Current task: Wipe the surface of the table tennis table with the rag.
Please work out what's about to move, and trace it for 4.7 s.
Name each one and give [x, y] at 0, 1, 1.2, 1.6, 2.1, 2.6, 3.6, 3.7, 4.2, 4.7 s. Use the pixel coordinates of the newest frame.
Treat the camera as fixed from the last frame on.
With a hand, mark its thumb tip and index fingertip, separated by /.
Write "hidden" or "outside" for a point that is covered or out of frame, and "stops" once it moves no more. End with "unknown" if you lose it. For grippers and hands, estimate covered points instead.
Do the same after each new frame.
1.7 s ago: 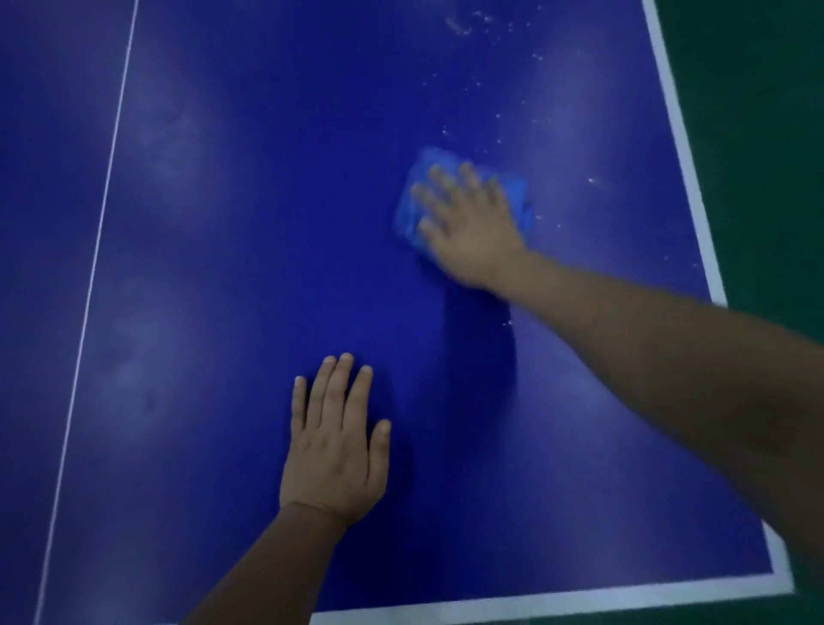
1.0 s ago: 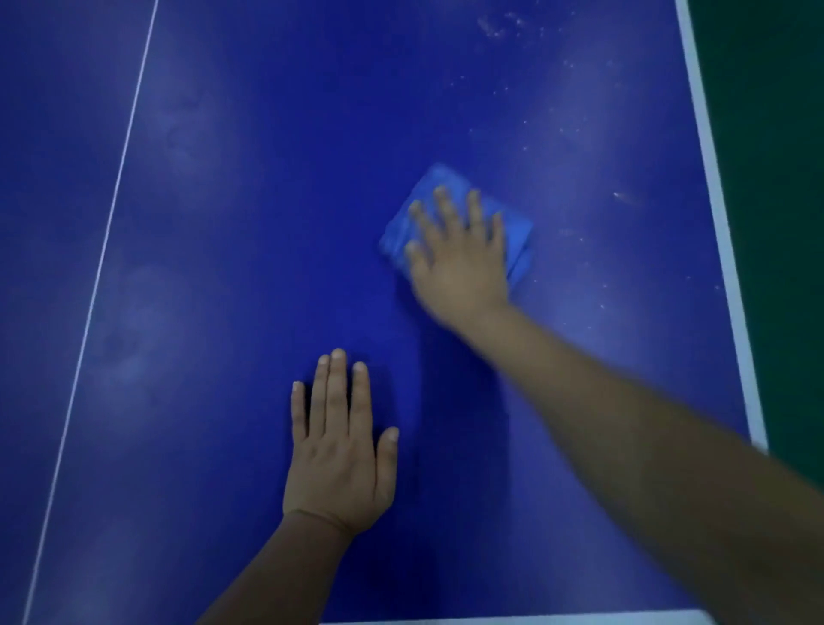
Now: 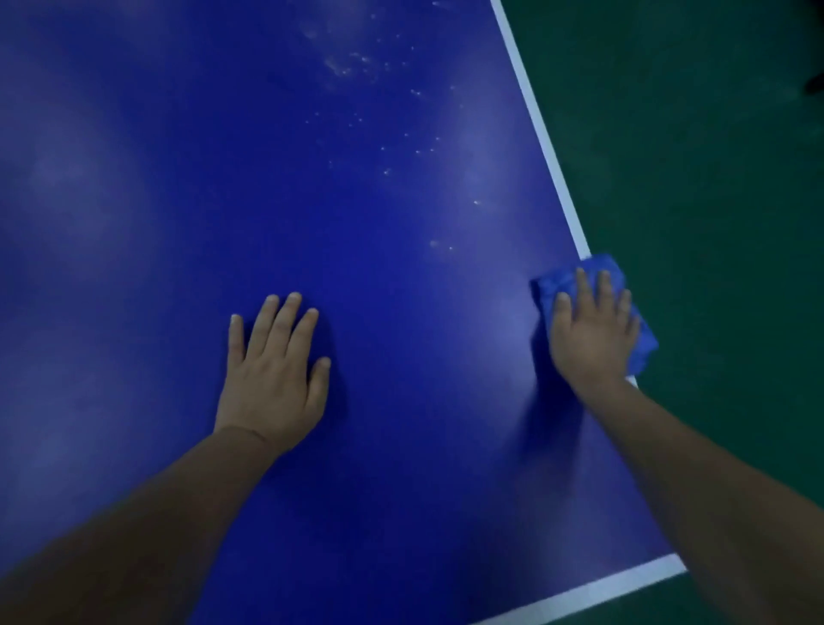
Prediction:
blue folded rag: [596, 318] [454, 228] [552, 214] [536, 231] [491, 254] [303, 138] [392, 184] [485, 169] [375, 193] [399, 232]
left hand: [320, 361]/[305, 316] [307, 342]/[288, 306] [311, 345]/[296, 317] [319, 352]/[299, 317] [288, 329]/[287, 300] [215, 272]/[201, 240] [222, 279]/[217, 242] [221, 277]/[218, 240] [273, 257]/[246, 219] [310, 246]/[285, 215]
right hand: [562, 300]/[581, 276] [421, 235]/[420, 213] [528, 194]/[548, 175] [502, 223]/[515, 199] [453, 252]/[469, 230] [262, 143]/[270, 119] [362, 185]/[368, 168] [450, 138]/[472, 132] [342, 202]/[341, 179] [372, 252]/[361, 221]

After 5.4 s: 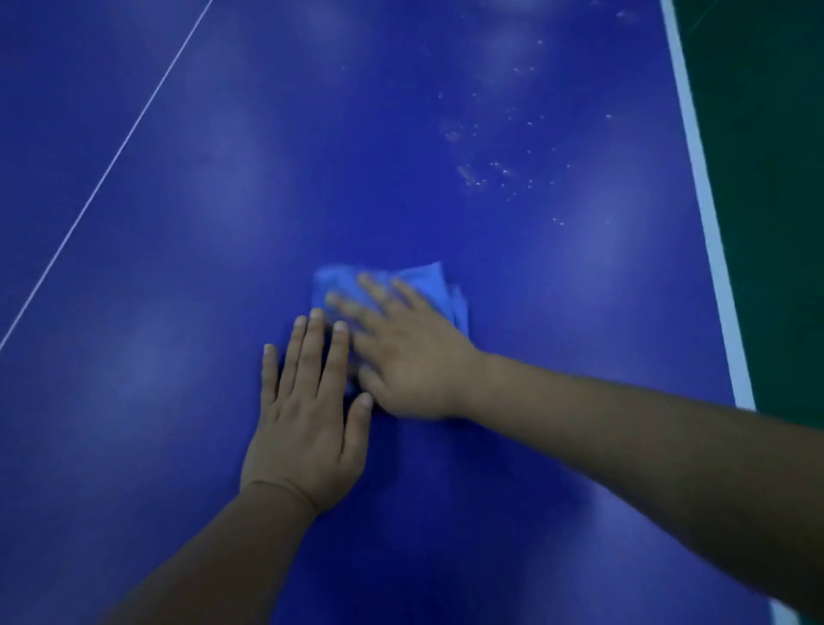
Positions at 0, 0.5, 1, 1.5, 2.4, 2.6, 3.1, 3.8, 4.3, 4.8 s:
blue folded rag: [390, 322] [373, 281] [340, 358] [197, 331] outside outside [13, 612] outside outside outside
left hand: [359, 392]/[336, 326] [345, 378]/[300, 315] outside/[1, 568] outside/[13, 561] outside/[0, 565] outside outside outside outside outside
right hand: [355, 360]/[337, 318] [321, 301]/[318, 253] [292, 380]/[295, 336] [158, 368]/[147, 322] outside outside outside outside outside outside

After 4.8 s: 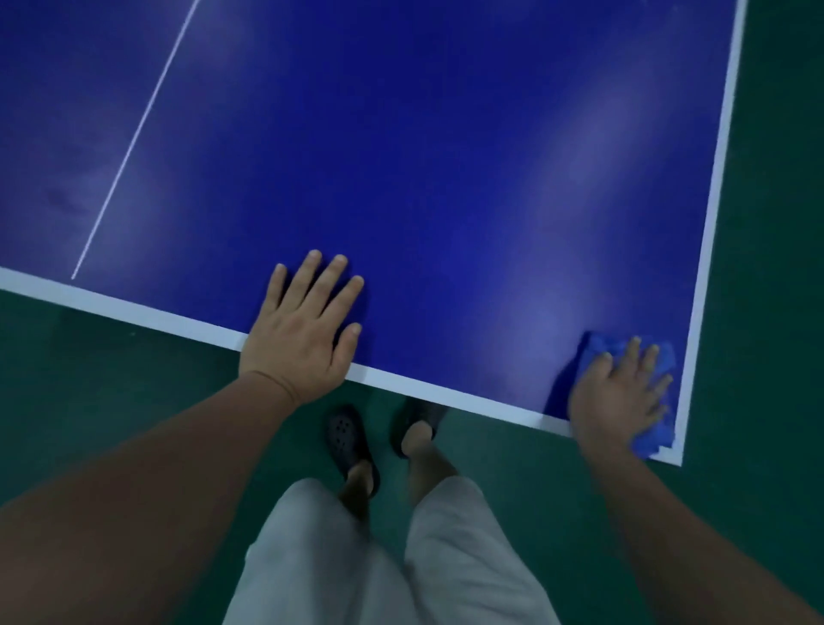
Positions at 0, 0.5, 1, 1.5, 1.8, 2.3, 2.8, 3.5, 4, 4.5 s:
blue folded rag: [626, 390] [583, 365] [606, 385] [645, 401] [669, 209] [668, 170] [662, 207] outside outside outside
left hand: [352, 326]/[349, 280] [356, 326]/[352, 274] [467, 356]/[446, 304] [592, 346]/[551, 309] [586, 347]/[553, 311] [584, 348]/[556, 311] [611, 288]/[568, 265] [664, 75]/[612, 72] [652, 82]/[608, 75] [648, 85]/[606, 76]
right hand: [610, 354]/[641, 342] [547, 355]/[564, 328] [571, 390]/[573, 353] [623, 431]/[603, 391] [641, 223]/[631, 187] [651, 195]/[631, 161] [648, 240]/[622, 209] outside outside [698, 30]/[668, 12]

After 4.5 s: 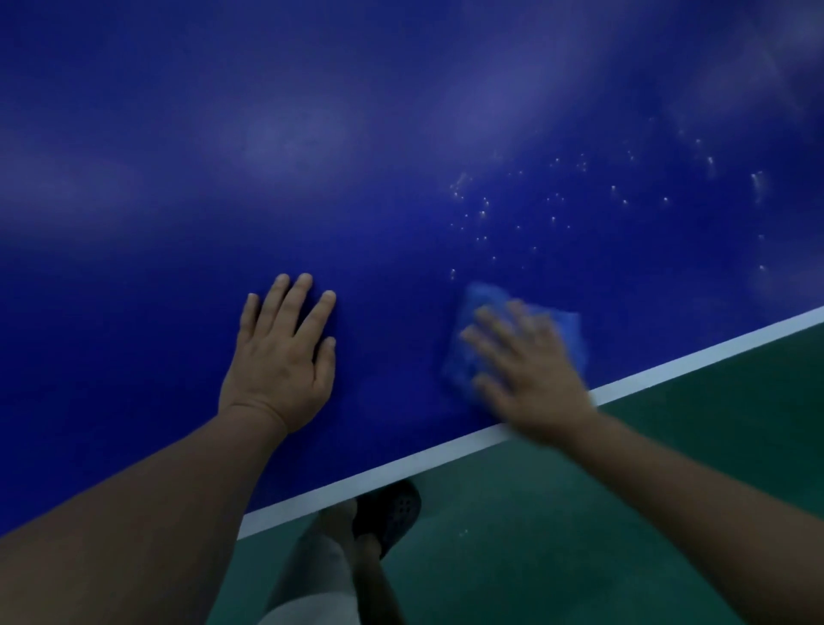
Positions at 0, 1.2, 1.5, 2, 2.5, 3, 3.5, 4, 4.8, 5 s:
blue folded rag: [515, 352] [551, 248] [463, 274] [569, 121] [540, 100] [483, 131] [509, 41] [509, 7] outside outside
left hand: [326, 336]/[321, 291] [330, 338]/[323, 295] [331, 337]/[323, 296] [349, 273]/[300, 251] [353, 278]/[320, 244] [405, 174]/[372, 140] [398, 63]/[371, 26] [400, 53]/[372, 23] [391, 53]/[370, 29] [390, 62]/[371, 40]
right hand: [477, 369]/[470, 322] [512, 254]/[522, 223] [422, 288]/[427, 248] [529, 104]/[547, 83] [501, 107]/[501, 80] [455, 159]/[437, 131] [474, 54]/[463, 35] [476, 21]/[471, 3] outside outside

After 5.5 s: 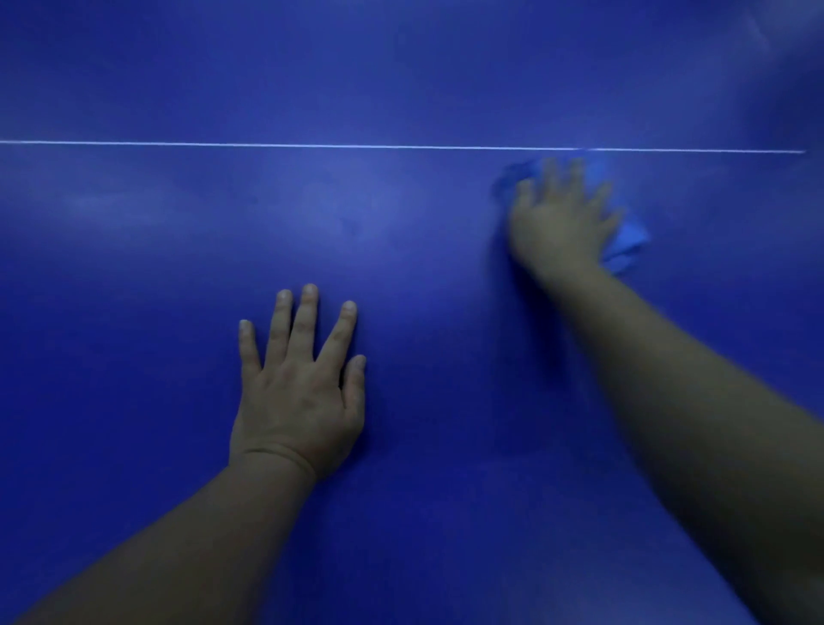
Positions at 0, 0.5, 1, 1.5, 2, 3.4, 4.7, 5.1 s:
blue folded rag: [572, 214] [627, 187] [569, 190] [506, 379] [497, 465] outside outside outside
left hand: [356, 357]/[341, 302] [356, 357]/[339, 304] [355, 358]/[340, 303] [353, 358]/[339, 301] [355, 358]/[343, 302] [348, 364]/[336, 301] outside/[428, 586] outside/[429, 588]
right hand: [527, 186]/[552, 161] [585, 163]/[604, 144] [518, 193]/[518, 159] [496, 431]/[453, 393] [454, 518]/[426, 457] [586, 605]/[618, 551] outside outside

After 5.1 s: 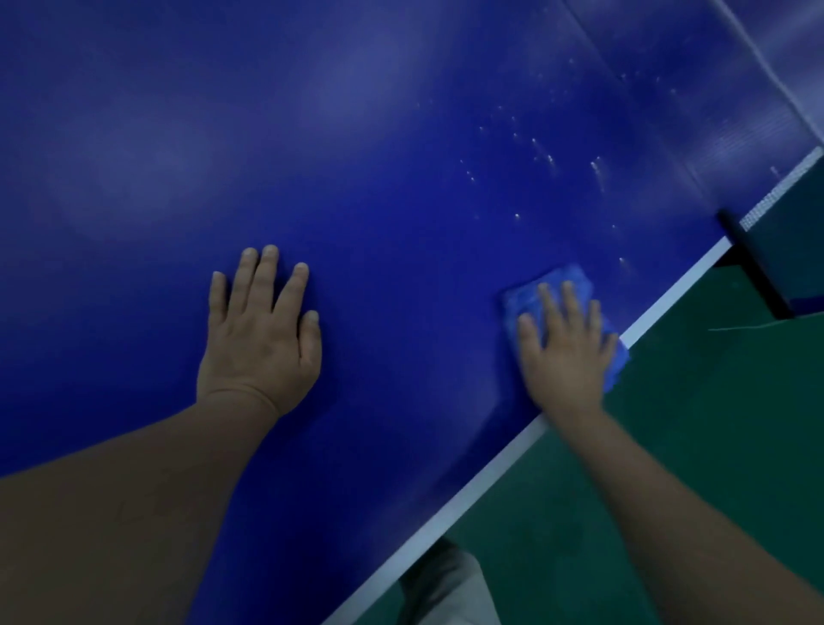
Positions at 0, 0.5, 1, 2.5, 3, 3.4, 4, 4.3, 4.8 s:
blue folded rag: [564, 331] [470, 345] [425, 404] [429, 29] [407, 66] [430, 100] outside outside outside
left hand: [308, 310]/[292, 263] [311, 315]/[290, 268] [317, 319]/[290, 270] [393, 215]/[352, 186] [369, 148]/[330, 120] [328, 25]/[286, 10] [321, 15]/outside [323, 25]/[281, 19] [328, 24]/[280, 22]
right hand: [525, 319]/[543, 288] [438, 363]/[435, 321] [390, 451]/[366, 406] [400, 46]/[379, 18] [391, 101]/[354, 83] [428, 137]/[391, 126] outside outside outside

